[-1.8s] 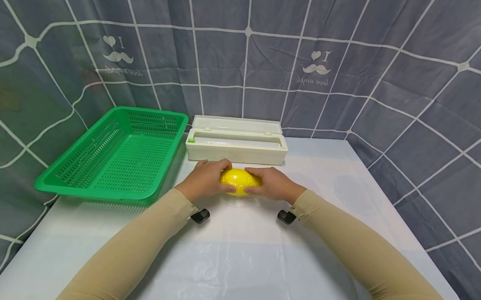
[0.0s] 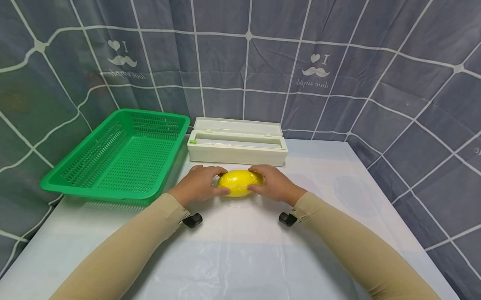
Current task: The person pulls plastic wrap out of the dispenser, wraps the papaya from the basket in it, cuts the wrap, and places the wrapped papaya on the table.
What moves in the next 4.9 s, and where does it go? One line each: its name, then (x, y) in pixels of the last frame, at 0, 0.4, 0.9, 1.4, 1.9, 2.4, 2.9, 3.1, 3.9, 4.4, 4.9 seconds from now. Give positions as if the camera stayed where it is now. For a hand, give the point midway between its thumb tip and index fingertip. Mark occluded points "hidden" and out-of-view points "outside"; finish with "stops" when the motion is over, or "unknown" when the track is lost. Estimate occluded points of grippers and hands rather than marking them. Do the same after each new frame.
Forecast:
yellow papaya in clear plastic wrap: (240, 182) (239, 184) (239, 183) (238, 184) (237, 186) (235, 188) (233, 187) (232, 187) stops
left hand: (226, 184) (226, 185) (231, 186) (228, 186) (229, 189) (226, 196) (226, 212) (225, 210) (221, 201) (220, 198) (222, 194)
right hand: (246, 179) (247, 180) (243, 184) (240, 185) (238, 185) (237, 187) (236, 189) (235, 190) (233, 204) (232, 196) (230, 199)

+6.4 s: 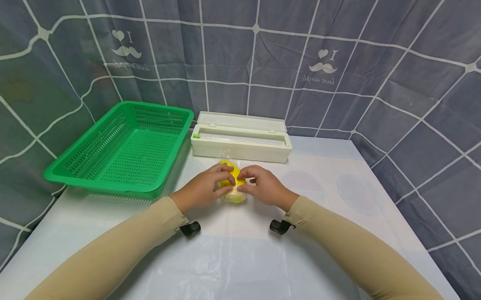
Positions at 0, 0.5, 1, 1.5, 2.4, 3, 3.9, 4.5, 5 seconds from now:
right hand: (235, 186) (239, 188) (238, 186) (239, 190) (240, 187) (240, 191) (241, 185) (243, 178) (248, 178)

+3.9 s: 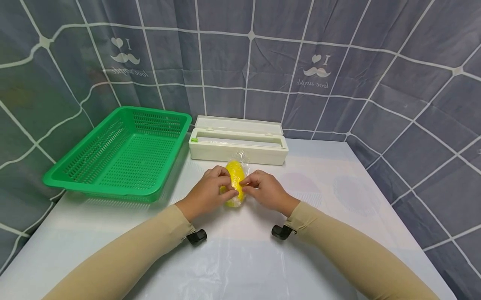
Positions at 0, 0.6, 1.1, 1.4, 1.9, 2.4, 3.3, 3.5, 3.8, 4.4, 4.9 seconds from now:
left hand: (230, 196) (232, 187) (235, 188) (234, 189) (230, 185) (232, 183) (233, 203) (233, 202) (234, 200) (234, 199) (234, 195)
right hand: (239, 187) (240, 180) (246, 180) (248, 173) (251, 179) (248, 186) (245, 182) (245, 181) (246, 192) (242, 196) (241, 197)

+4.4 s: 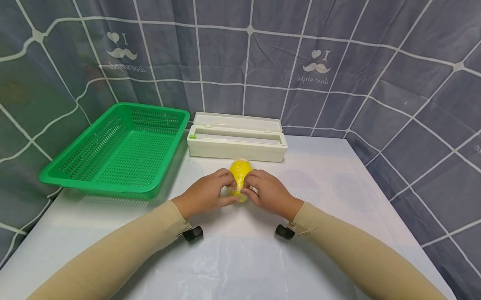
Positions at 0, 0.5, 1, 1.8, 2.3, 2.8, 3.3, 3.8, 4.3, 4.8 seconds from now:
left hand: (233, 196) (233, 192) (231, 187) (230, 179) (233, 188) (234, 177) (236, 173) stops
right hand: (241, 193) (240, 194) (241, 187) (238, 181) (237, 184) (239, 176) (241, 174) (240, 172) (242, 176) (241, 176)

